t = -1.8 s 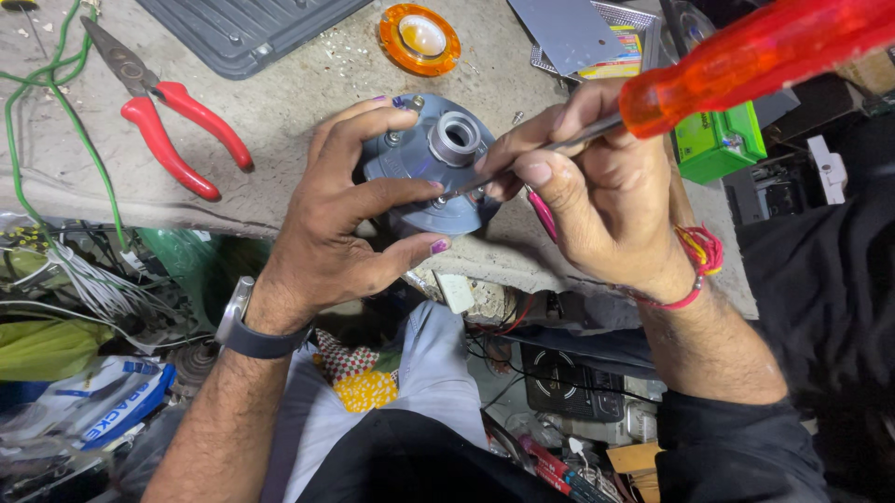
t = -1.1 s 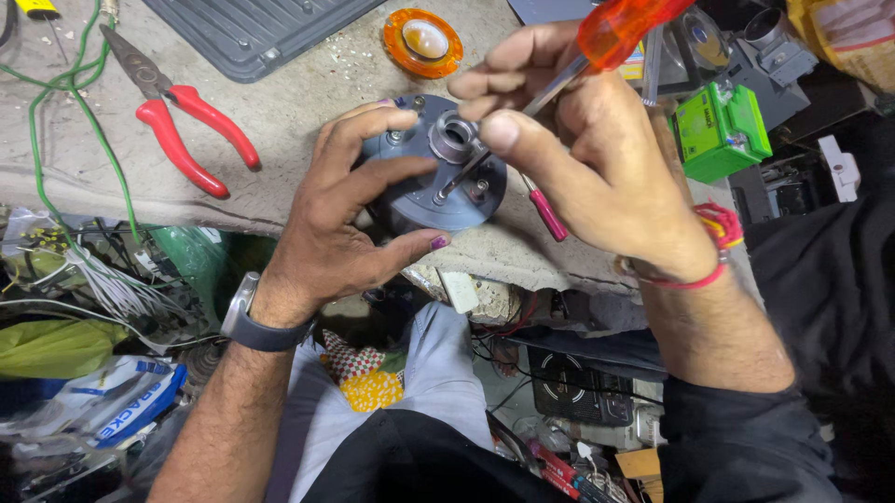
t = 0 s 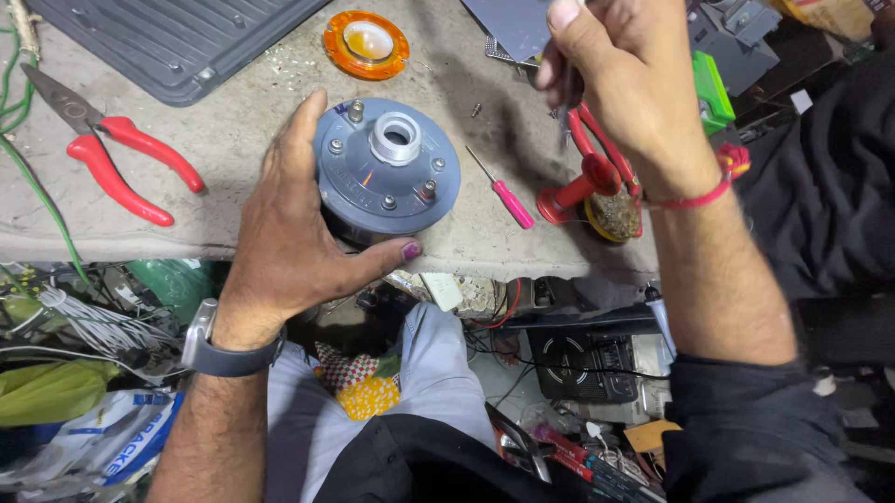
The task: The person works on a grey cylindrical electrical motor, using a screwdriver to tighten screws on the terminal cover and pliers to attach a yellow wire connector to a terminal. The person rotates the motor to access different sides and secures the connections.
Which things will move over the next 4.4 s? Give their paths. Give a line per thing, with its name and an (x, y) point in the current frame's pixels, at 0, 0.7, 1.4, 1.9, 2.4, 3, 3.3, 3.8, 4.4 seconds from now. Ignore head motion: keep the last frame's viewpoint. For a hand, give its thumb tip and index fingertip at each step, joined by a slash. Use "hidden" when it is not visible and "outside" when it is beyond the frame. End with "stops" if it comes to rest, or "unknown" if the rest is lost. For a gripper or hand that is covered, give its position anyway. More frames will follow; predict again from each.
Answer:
large red-handled screwdriver: (566, 84) (476, 37) (476, 37) (476, 37) (476, 37) (570, 2) outside outside outside
small metal screw: (477, 109) (427, 112) (361, 116) (359, 125) (359, 129) (359, 129) (359, 129) (358, 130) (366, 132)
left hand: (409, 250)/(310, 93) (413, 264)/(298, 81) (411, 273)/(288, 73) (412, 276)/(289, 74) (405, 283)/(349, 121) stops
right hand: (557, 7)/(549, 41) (473, 116)/(475, 102) (374, 104)/(374, 96) (382, 126)/(377, 113) (449, 76)/(438, 64) outside outside (407, 24)/outside (374, 43)/(405, 23)

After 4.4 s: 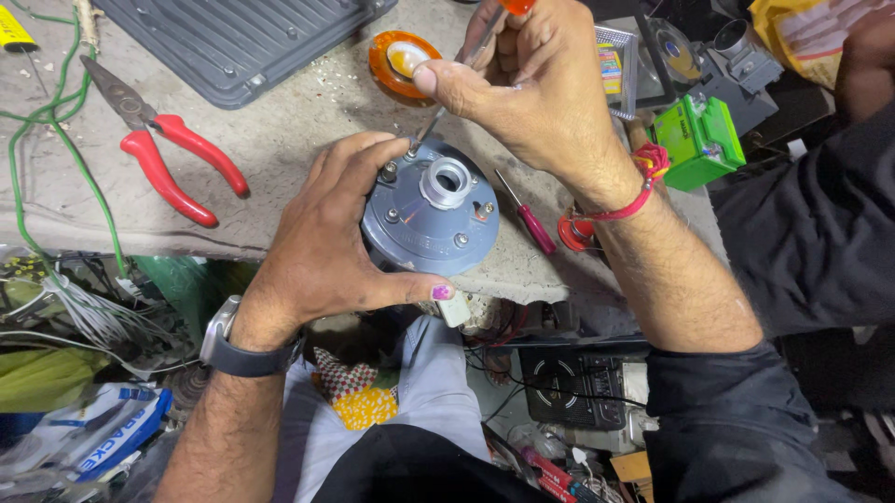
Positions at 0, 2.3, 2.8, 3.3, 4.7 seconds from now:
large red-handled screwdriver: (501, 14) hidden hidden hidden (610, 141)
left hand: (443, 300)/(404, 144) (441, 289)/(413, 136) (445, 289)/(416, 135) (441, 291)/(422, 138) (451, 290)/(411, 135)

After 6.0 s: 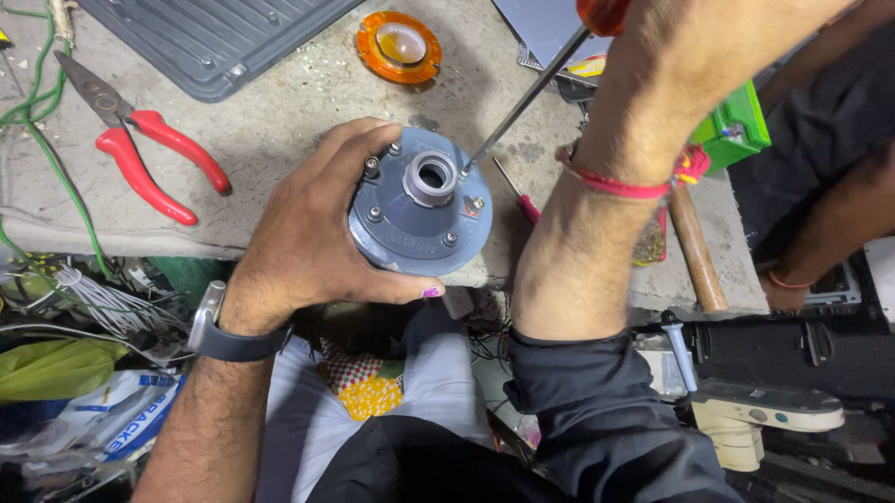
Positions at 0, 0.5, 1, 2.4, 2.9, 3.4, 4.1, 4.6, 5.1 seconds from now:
grey cylindrical motor: (420, 203) (419, 202) (421, 203) (415, 207) (417, 208) (428, 216) (397, 150) (360, 115) (364, 116)
large red-handled screwdriver: hidden hidden (597, 32) (452, 44) (488, 52) (525, 59) (732, 323) (665, 194) (617, 170)
left hand: (432, 292)/(395, 129) (431, 294)/(400, 131) (434, 287)/(395, 131) (436, 283)/(415, 149) (447, 275)/(409, 147) (445, 297)/(396, 136) (417, 144)/(405, 107) (348, 76)/(351, 71) (354, 77)/(365, 68)

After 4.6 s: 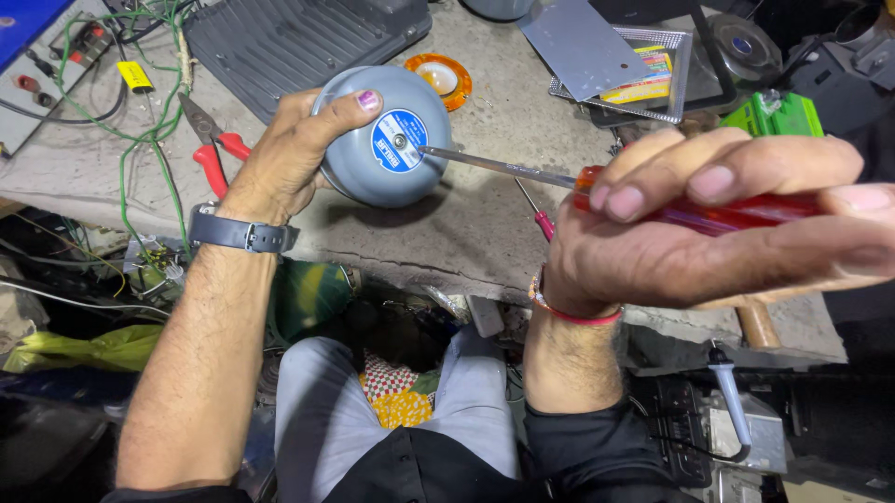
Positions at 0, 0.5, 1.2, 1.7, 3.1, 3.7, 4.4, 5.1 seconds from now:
grey cylindrical motor: (382, 137) (381, 136) (372, 134) (372, 134) (376, 138) (375, 141) (375, 149) (410, 182)
large red-handled screwdriver: (629, 196) (564, 170) (569, 132) (561, 140) (546, 162) (540, 198) (697, 229) (535, 166)
left hand: (365, 102)/(381, 102) (367, 102)/(390, 99) (363, 102)/(392, 106) (365, 102)/(396, 105) (372, 116)/(390, 104) (371, 123)/(392, 104) (370, 148)/(386, 106) (415, 242)/(417, 147)
right hand: (877, 261)/(778, 186) (780, 252)/(704, 136) (728, 215)/(696, 124) (693, 215)/(699, 125) (596, 213)/(667, 140) (555, 252)/(616, 179) (714, 243)/(808, 238) (500, 239)/(513, 206)

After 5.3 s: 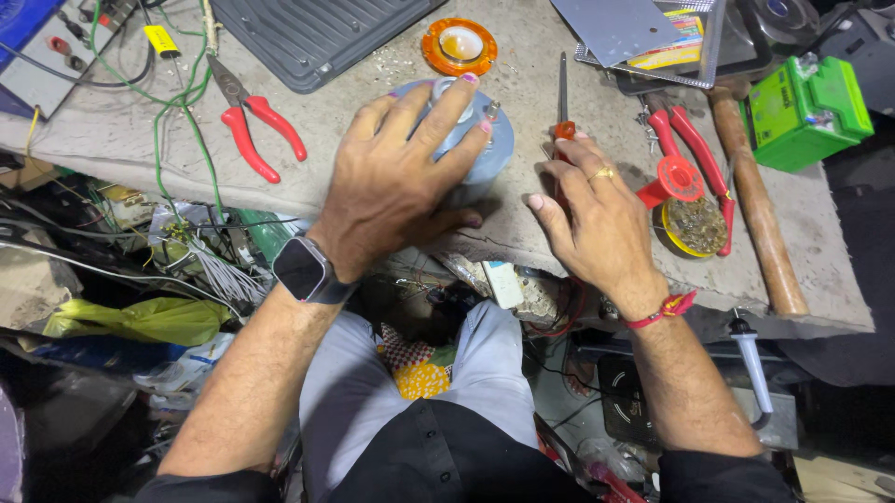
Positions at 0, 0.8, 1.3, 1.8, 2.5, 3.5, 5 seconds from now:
grey cylindrical motor: (450, 140) (438, 132) (427, 131) (450, 161) (460, 160) (455, 152) (455, 152)
yellow connector with wire leads: (161, 41) (161, 41) (161, 41) (161, 41) hidden (451, 242) (459, 259)
left hand: (479, 221)/(481, 118) (427, 199)/(341, 34) (441, 216)/(356, 47) (486, 249)/(370, 152) unknown
right hand: (531, 200)/(547, 168) (567, 92)/(587, 69) (472, 128)/(495, 98) (488, 240)/(541, 143) (488, 226)/(543, 124) (517, 217)/(546, 170) (505, 233)/(511, 212)

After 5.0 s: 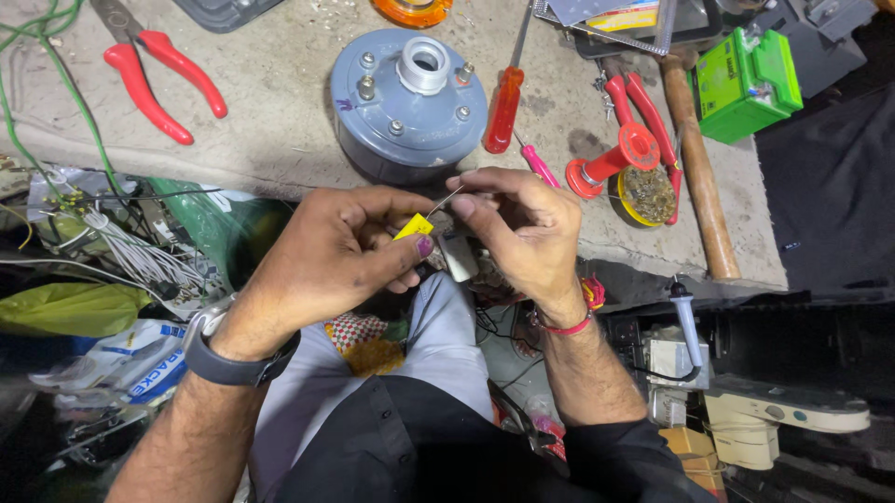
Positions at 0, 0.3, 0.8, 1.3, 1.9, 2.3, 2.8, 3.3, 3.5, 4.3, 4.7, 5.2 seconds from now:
yellow connector with wire leads: (414, 231) (421, 241) (431, 252) (439, 254) (430, 261) (433, 269) (441, 278) (426, 265) (420, 265) (196, 270) (190, 277) hidden
red-handled long-nose pliers: (136, 49) (136, 49) (136, 49) (136, 49) (136, 49) (136, 49) (136, 49) (136, 49) (136, 49) (136, 49) (140, 41) (366, 295)
left hand: (424, 242)/(441, 215) (432, 255)/(448, 219) (445, 268)/(451, 219) (453, 272)/(451, 218) (443, 276)/(438, 236) (450, 282)/(446, 246) (460, 293)/(455, 260) (447, 275)/(444, 250) (445, 272)/(439, 252) (233, 267)/(226, 250) (214, 267)/(209, 245) (259, 286)/(265, 278)
right hand: (463, 202)/(469, 179) (461, 209)/(474, 183) (461, 214)/(484, 203) (464, 214)/(490, 214) (475, 253)/(461, 226) (461, 254)/(460, 234) (464, 266)/(471, 254) (469, 263)/(468, 243) (470, 265)/(465, 248) (265, 235)/(235, 183) (136, 70)/(172, 21) (354, 350)/(326, 300)

